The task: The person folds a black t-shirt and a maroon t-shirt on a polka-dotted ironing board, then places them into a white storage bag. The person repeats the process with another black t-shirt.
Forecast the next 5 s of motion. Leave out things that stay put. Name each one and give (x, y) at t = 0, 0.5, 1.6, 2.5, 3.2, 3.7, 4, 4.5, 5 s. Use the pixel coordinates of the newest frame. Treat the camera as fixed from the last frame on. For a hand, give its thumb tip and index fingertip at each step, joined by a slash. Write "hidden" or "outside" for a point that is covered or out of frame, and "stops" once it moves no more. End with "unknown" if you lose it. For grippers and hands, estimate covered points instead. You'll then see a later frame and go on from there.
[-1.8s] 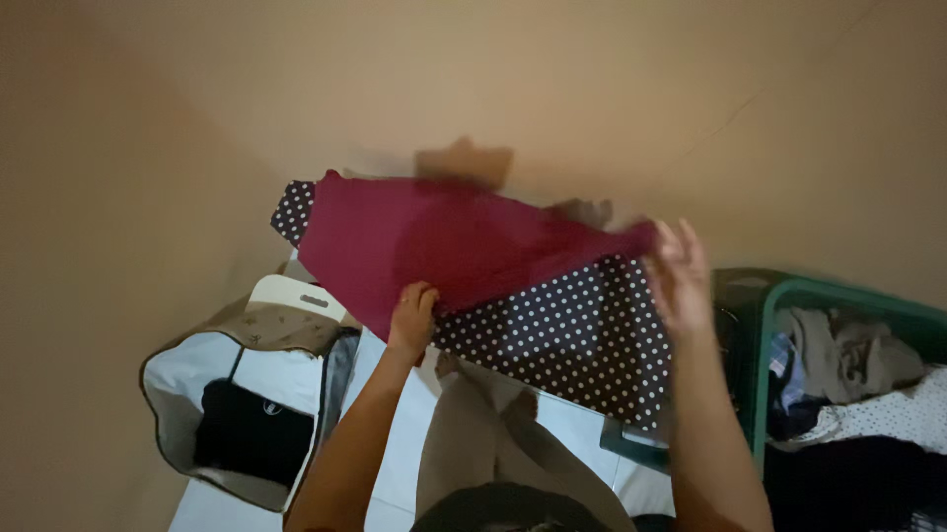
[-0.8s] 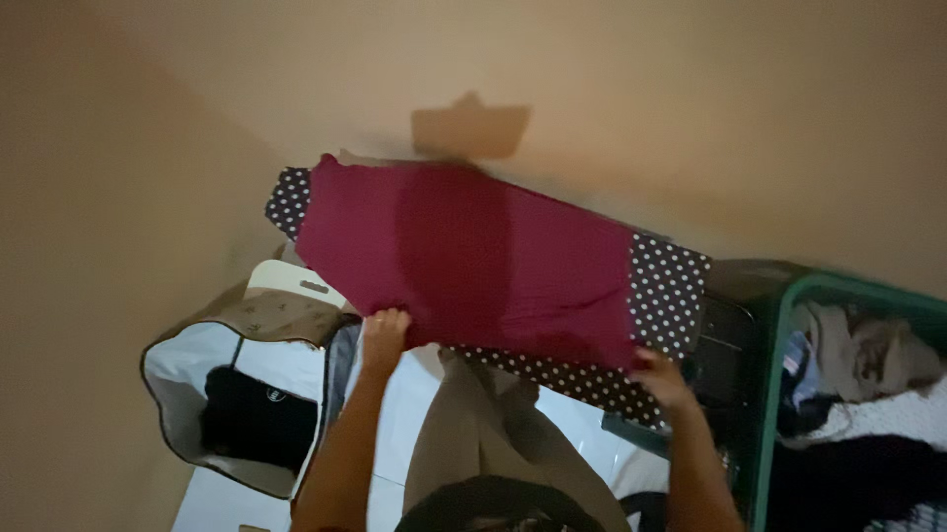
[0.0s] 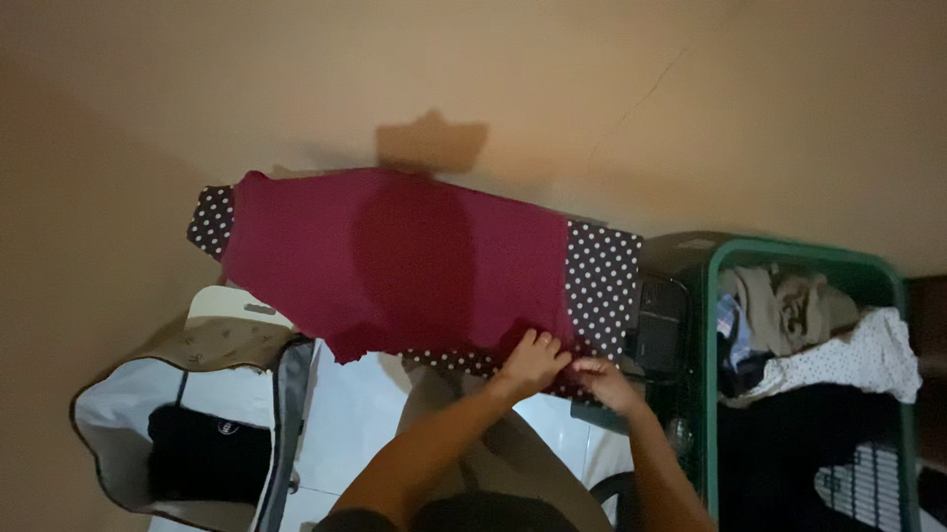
maroon t-shirt: (402, 266) (381, 272) (368, 269) (404, 272) (384, 282) (367, 286) (365, 285) (371, 279) (400, 285)
left hand: (555, 365)/(562, 357) (511, 416)/(507, 402) (374, 438)/(381, 428) (488, 473)/(490, 463) (522, 407)/(540, 387) (436, 384)/(445, 368) (461, 415)/(466, 387) (448, 399)/(450, 385) (559, 479)/(584, 462)
right hand: (576, 376)/(568, 376) (522, 335)/(505, 324) (576, 192)/(566, 193) (630, 181)/(618, 188) (517, 278)/(536, 278) (533, 257)/(546, 244) (505, 261)/(509, 249) (561, 223)/(557, 225) (585, 232)/(584, 238)

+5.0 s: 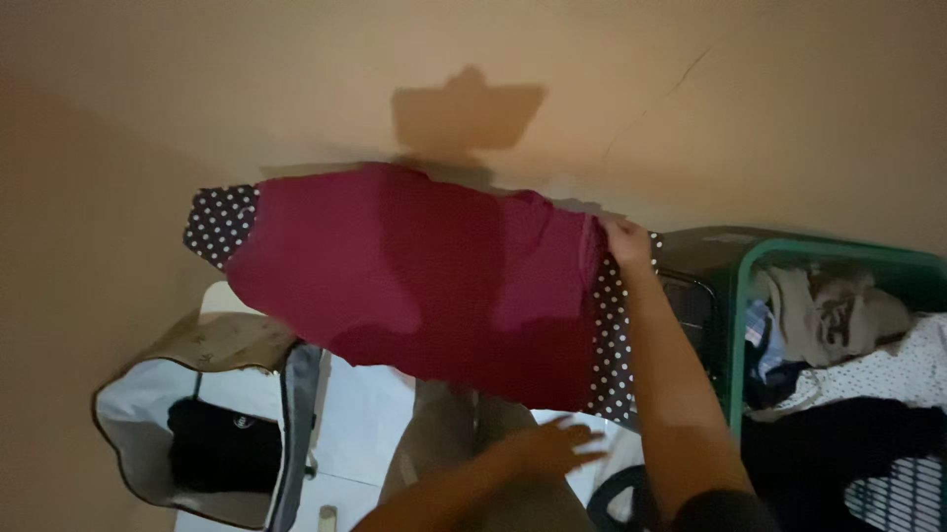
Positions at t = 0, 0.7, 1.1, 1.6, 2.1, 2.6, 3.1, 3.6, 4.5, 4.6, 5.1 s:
maroon t-shirt: (417, 281) (413, 286) (404, 278) (414, 266) (431, 255) (441, 266) (417, 245) (409, 233) (416, 257) (413, 255) (386, 254)
left hand: (585, 472)/(611, 454) (545, 414)/(554, 403) (508, 407)/(523, 388) (421, 360)/(438, 351) (407, 339)/(415, 328) (379, 327)/(393, 317) (366, 230)/(362, 220) (236, 232)/(257, 240) (211, 246)/(209, 238) (233, 250)/(235, 231) (400, 252)/(399, 238)
right hand: (603, 217)/(603, 223) (590, 226)/(602, 221) (607, 292)/(608, 295) (542, 381)/(544, 372) (571, 388)/(565, 389) (593, 384)/(595, 377) (545, 291)/(558, 290) (346, 275)/(349, 271) (329, 312)/(328, 303) (347, 303)/(348, 293) (510, 333)/(536, 334)

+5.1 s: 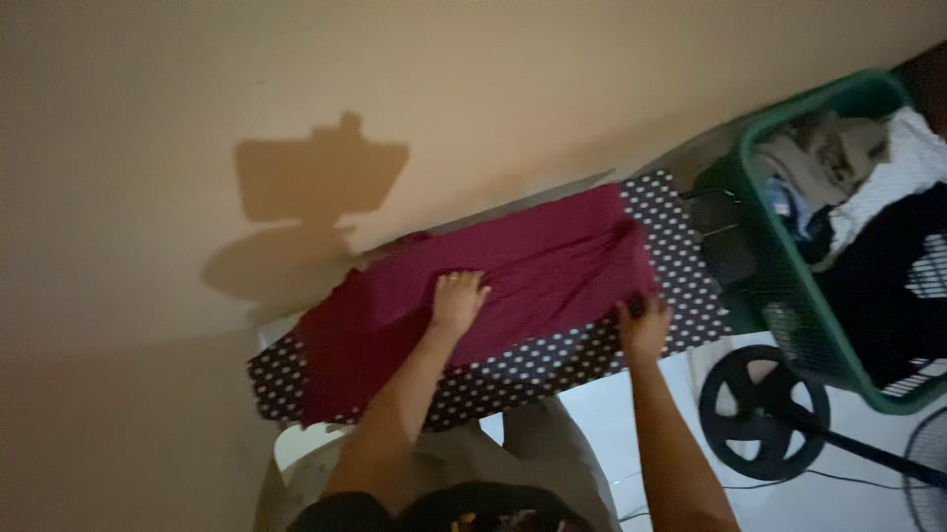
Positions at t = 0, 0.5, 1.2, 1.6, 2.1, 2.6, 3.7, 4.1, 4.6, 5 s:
maroon t-shirt: (473, 296) (467, 291) (476, 304) (471, 304) (481, 300) (484, 291) (462, 317) (465, 310) (464, 317) (499, 315)
left hand: (486, 287)/(477, 276) (515, 267)/(507, 257) (588, 253)/(582, 258) (599, 230)/(590, 227) (576, 288)/(570, 268) (343, 382)/(336, 374) (318, 337)/(322, 320) (332, 347)/(318, 341) (330, 352)/(325, 335) (356, 403)/(375, 363)
right hand: (622, 305)/(647, 293) (647, 298)/(651, 294) (641, 308)/(653, 312) (663, 307)/(667, 309) (658, 300)/(660, 280) (457, 327)/(447, 314) (432, 322)/(430, 322) (424, 329)/(421, 320) (420, 356)/(413, 321) (435, 372)/(430, 359)

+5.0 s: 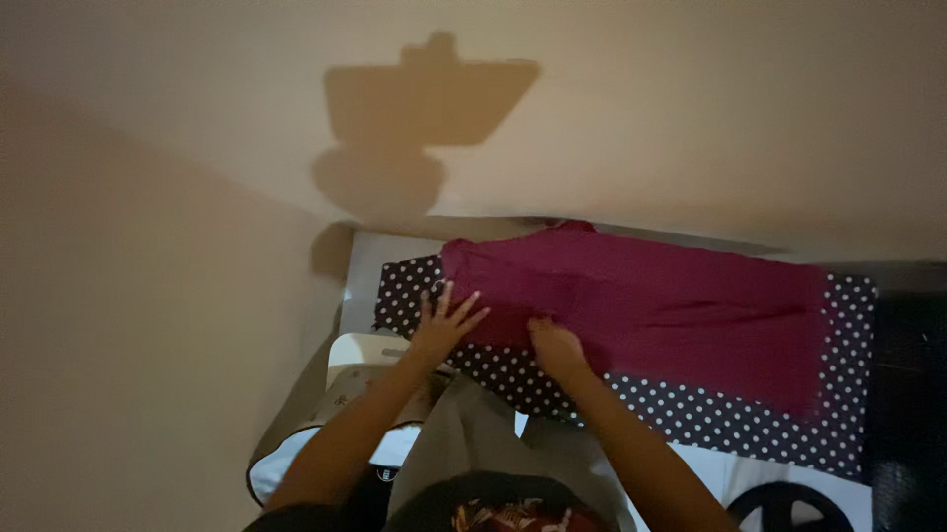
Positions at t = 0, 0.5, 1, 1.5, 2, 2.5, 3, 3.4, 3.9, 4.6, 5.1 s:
maroon t-shirt: (629, 315) (605, 318) (583, 307) (586, 296) (587, 306) (584, 299) (588, 305) (573, 302) (584, 303) (590, 329) (614, 342)
left hand: (452, 336)/(487, 307) (504, 403)/(533, 358) (672, 401)/(707, 383) (684, 330)/(675, 314) (703, 321)/(710, 310) (690, 367)/(706, 339) (688, 327)/(698, 297) (655, 274)/(669, 228) (627, 248)/(621, 227) (547, 331)/(538, 299) (503, 341)/(493, 328)
right hand: (537, 342)/(537, 328) (613, 362)/(608, 344) (758, 377)/(774, 395) (759, 353)/(763, 329) (747, 355)/(742, 338) (740, 344)/(750, 326) (769, 274)/(800, 258) (732, 209)/(736, 206) (802, 256)/(806, 260) (642, 279)/(642, 272) (549, 253)/(543, 243)

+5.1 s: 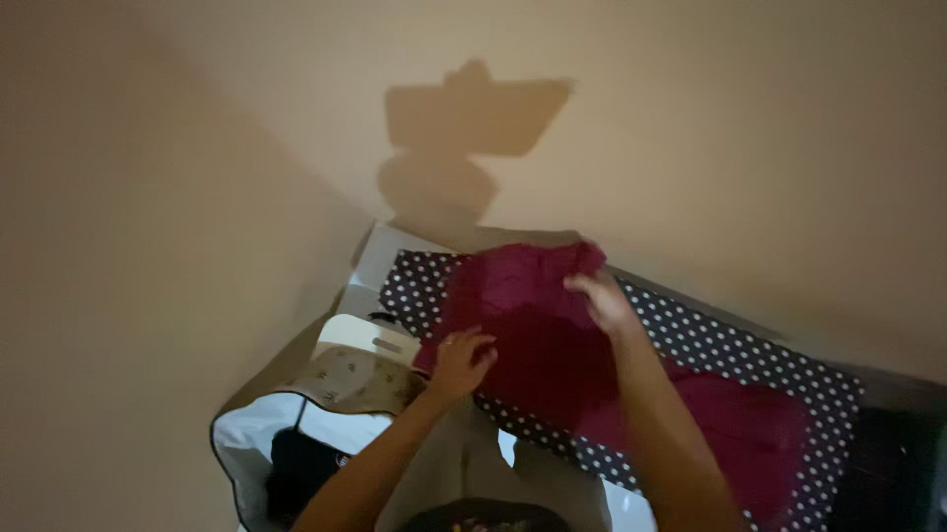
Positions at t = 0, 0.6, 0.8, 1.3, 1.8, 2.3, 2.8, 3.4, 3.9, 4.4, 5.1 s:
maroon t-shirt: (607, 384) (610, 405) (611, 401) (620, 401) (615, 394) (614, 388) (612, 388) (613, 394) (619, 390) (587, 373) (574, 368)
left hand: (497, 353)/(490, 337) (474, 298)/(463, 276) (463, 294)/(475, 283) (483, 336)/(487, 328) (484, 332)/(482, 294) (476, 331)/(490, 313) (460, 330)/(478, 314) (463, 339)/(475, 297) (585, 398)/(616, 387) (615, 414)/(638, 405) (640, 351)/(627, 347)
right hand: (567, 279)/(563, 267) (513, 419)/(506, 399) (524, 426)/(513, 408) (528, 378)/(527, 368) (537, 355)/(559, 320) (549, 348)/(543, 335) (546, 372)/(539, 343) (558, 385)/(567, 338) (660, 416)/(676, 394) (726, 451)/(723, 430) (746, 396)/(751, 399)

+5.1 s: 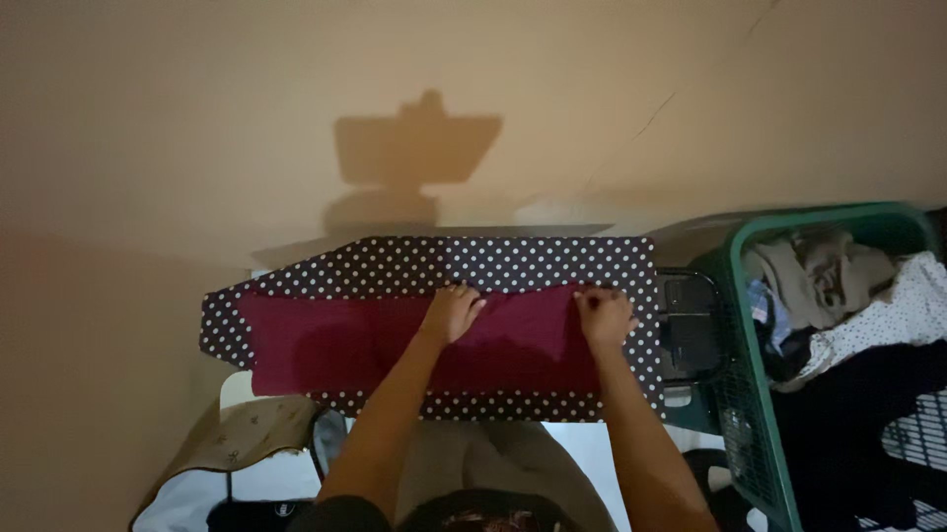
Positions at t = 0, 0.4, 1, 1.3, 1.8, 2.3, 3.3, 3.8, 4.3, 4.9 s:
maroon t-shirt: (429, 343) (419, 340) (454, 341) (399, 339) (424, 358) (426, 352) (426, 350) (394, 351) (389, 353) (383, 361)
left hand: (479, 301)/(471, 302) (509, 317)/(497, 290) (558, 317)/(558, 299) (394, 323)/(427, 321) (371, 353)/(353, 333) (364, 384)/(348, 386) (360, 339)/(365, 325) (418, 351)/(421, 340) (451, 411)/(465, 393) (419, 383)/(407, 369)
right hand: (580, 301)/(587, 302) (566, 334)/(603, 321) (568, 337)/(561, 318) (413, 350)/(431, 303) (474, 314)/(481, 300) (467, 351)/(483, 319) (485, 380)/(492, 353) (487, 398)/(485, 392) (475, 326)/(480, 317) (456, 368)/(476, 345)

